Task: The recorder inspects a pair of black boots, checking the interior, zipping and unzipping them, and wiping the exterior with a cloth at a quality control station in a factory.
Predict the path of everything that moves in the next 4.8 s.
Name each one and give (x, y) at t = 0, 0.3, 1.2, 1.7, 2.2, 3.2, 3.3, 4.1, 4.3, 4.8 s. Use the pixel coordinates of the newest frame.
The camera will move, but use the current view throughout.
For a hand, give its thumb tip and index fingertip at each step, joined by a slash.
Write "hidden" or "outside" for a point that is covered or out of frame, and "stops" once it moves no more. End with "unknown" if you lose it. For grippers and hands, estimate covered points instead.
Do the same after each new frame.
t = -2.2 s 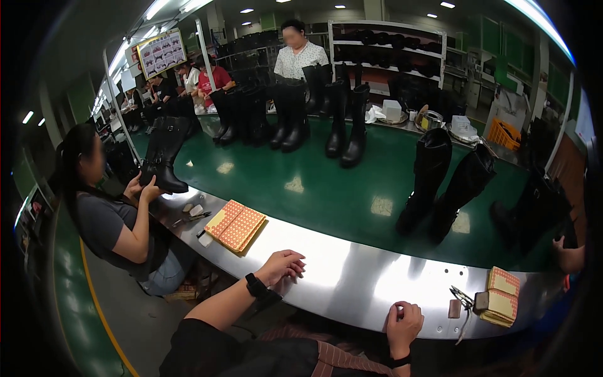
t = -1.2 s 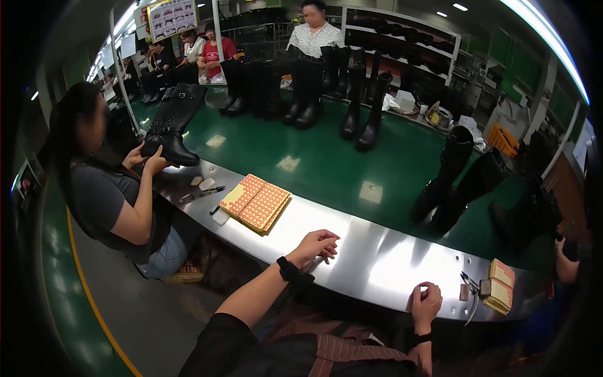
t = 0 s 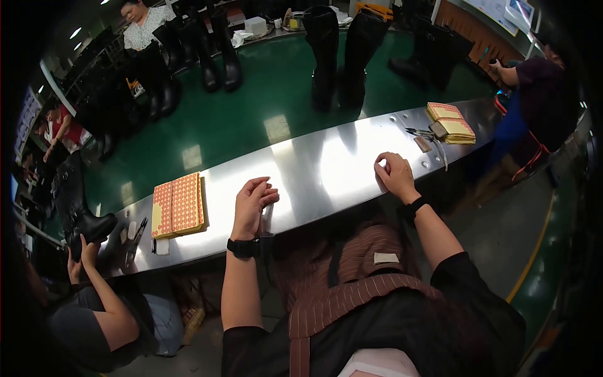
black quilted tall boot: (323, 57) (323, 57) (323, 57) (323, 57) (309, 50) (341, 43) (342, 43) (331, 87) (324, 89) (343, 52)
olive-tan rubber cleaning block: (438, 129) (438, 129) (438, 129) (438, 129) (438, 129) (438, 129) (438, 129) (438, 129) (436, 129) (452, 124)
small flat brown pad: (422, 143) (422, 143) (422, 143) (422, 143) (422, 143) hidden hidden (407, 147) stops
left hand: (263, 182)/(268, 179) (264, 185)/(270, 182) (257, 188)/(261, 186) (290, 85)/(276, 93) (307, 70)/(292, 81) (313, 55)/(281, 41) (314, 56)/(282, 39) (244, 70)/(237, 63) (237, 67)/(225, 62) (285, 58)/(274, 34)
right hand: (379, 167)/(380, 164) (379, 166)/(381, 164) (374, 171)/(376, 168) (377, 171)/(378, 168) (375, 175)/(376, 171) (420, 150)/(425, 142) (420, 148)/(424, 139) (405, 141)/(412, 136) (438, 126)/(446, 122) (453, 124)/(456, 118)

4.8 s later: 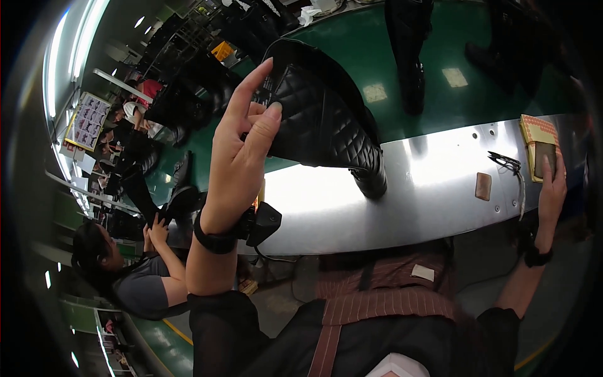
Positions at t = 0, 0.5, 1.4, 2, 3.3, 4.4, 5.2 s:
black quilted tall boot: (325, 121) (315, 120) (305, 119) (296, 116) (306, 136) (280, 149) (295, 146)
olive-tan rubber cleaning block: (545, 159) (369, 136) (356, 178) (335, 136) (410, 177) (328, 161) (468, 171)
left hand: (277, 110)/(267, 67) (292, 120)/(272, 63) (276, 122)/(252, 71) (277, 133)/(253, 79) (252, 108)/(209, 77) (268, 162)/(309, 156) (247, 151)/(272, 136)
right hand: (544, 162)/(550, 152) (357, 140)/(367, 145) (343, 165)/(357, 174) (333, 136)/(340, 132) (406, 173)/(405, 173) (322, 164)/(336, 165) (469, 165)/(478, 166)

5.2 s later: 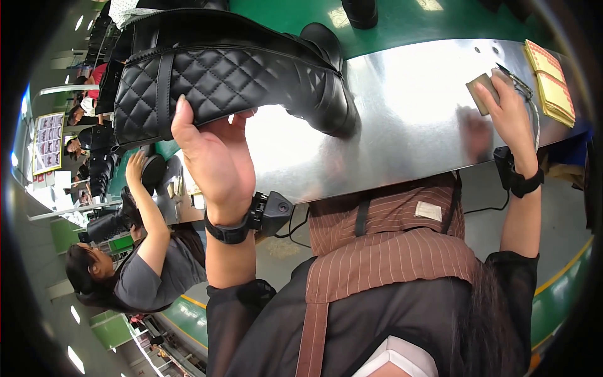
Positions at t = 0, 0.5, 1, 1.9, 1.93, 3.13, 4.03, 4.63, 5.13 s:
black quilted tall boot: (236, 80) (201, 98) (182, 116) (187, 122) (186, 121) (177, 152) (182, 157) (181, 101) (189, 108)
black quilted tall boot: (360, 11) (360, 11) (360, 11) outside outside (472, 24) stops
olive-tan rubber cleaning block: (484, 93) (496, 118) stops
left hand: (174, 108)/(205, 76) (145, 141)/(168, 98) (237, 149)/(218, 132) (252, 143)/(249, 132) (250, 143)/(247, 131) (202, 268)/(192, 239) (167, 264)/(158, 238) (151, 203)/(134, 188) (127, 144)/(44, 176)
right hand: (477, 86)/(486, 88) (561, 152)/(564, 138) outside unknown

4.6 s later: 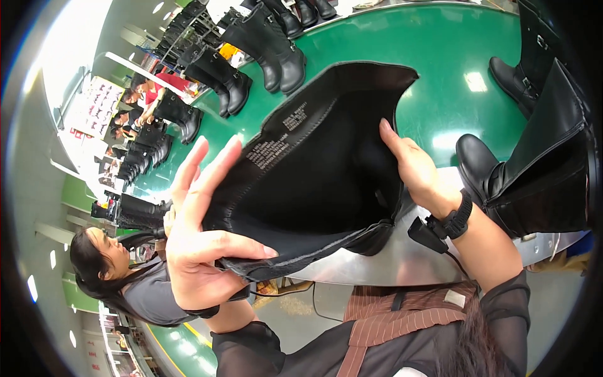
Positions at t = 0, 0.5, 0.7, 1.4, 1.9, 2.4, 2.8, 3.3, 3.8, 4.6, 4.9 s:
black quilted tall boot: (311, 170) (311, 175) (324, 178) (324, 177) (323, 194) (339, 179) (294, 167) (292, 195) stops
black quilted tall boot: (532, 170) (532, 170) (532, 170) (532, 170) (532, 170) (532, 170) (532, 170) (564, 188) (561, 191) (544, 169) (546, 165)
left hand: (284, 268)/(262, 245) (260, 196)/(145, 186) (331, 277)/(229, 234) (385, 243)/(378, 225) (389, 244)/(380, 228) (394, 243)/(386, 226) (359, 235)/(342, 223) (501, 230)/(485, 168) (512, 139)/(506, 116) (474, 233)/(472, 229) (477, 232)/(470, 251)
right hand: (384, 122)/(365, 151) (378, 186)/(382, 139) (412, 218)/(423, 193) (396, 226)/(401, 237) (392, 250)/(395, 270) (436, 314)/(416, 295) (554, 258)/(570, 248) unknown

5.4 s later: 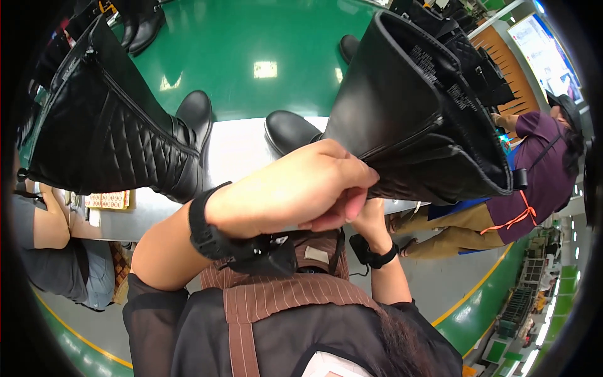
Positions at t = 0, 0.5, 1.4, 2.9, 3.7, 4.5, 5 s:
black quilted tall boot: (405, 127) (401, 117) (401, 116) (394, 115) (383, 125) (388, 130) (385, 120)
left hand: (376, 173)/(334, 217) (401, 157)/(346, 211) (402, 134)/(365, 76) (401, 131)/(376, 189) (402, 73)/(385, 95) (395, 84)/(385, 87) (230, 223)/(205, 219)
right hand: (336, 197)/(345, 174) (326, 200)/(332, 176) (326, 198)/(335, 172) (323, 200)/(333, 173) (324, 197)/(333, 175) (325, 196)/(335, 174) (332, 200)/(338, 171)

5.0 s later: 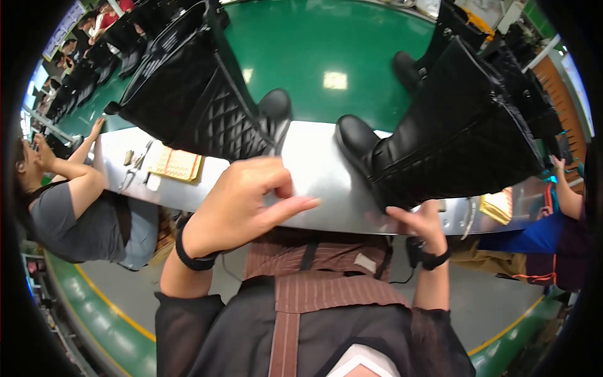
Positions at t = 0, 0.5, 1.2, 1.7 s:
black quilted tall boot: (198, 99) (202, 106) (251, 133) (228, 138)
black quilted tall boot: (443, 141) (431, 131) (430, 165) (441, 171)
left hand: (301, 205)/(279, 198) (264, 166)/(259, 147) (281, 168)/(301, 151) (292, 188)/(296, 160)
right hand: (387, 209)/(396, 184) (364, 187)/(365, 166) (403, 197)/(375, 169) (388, 209)/(379, 178)

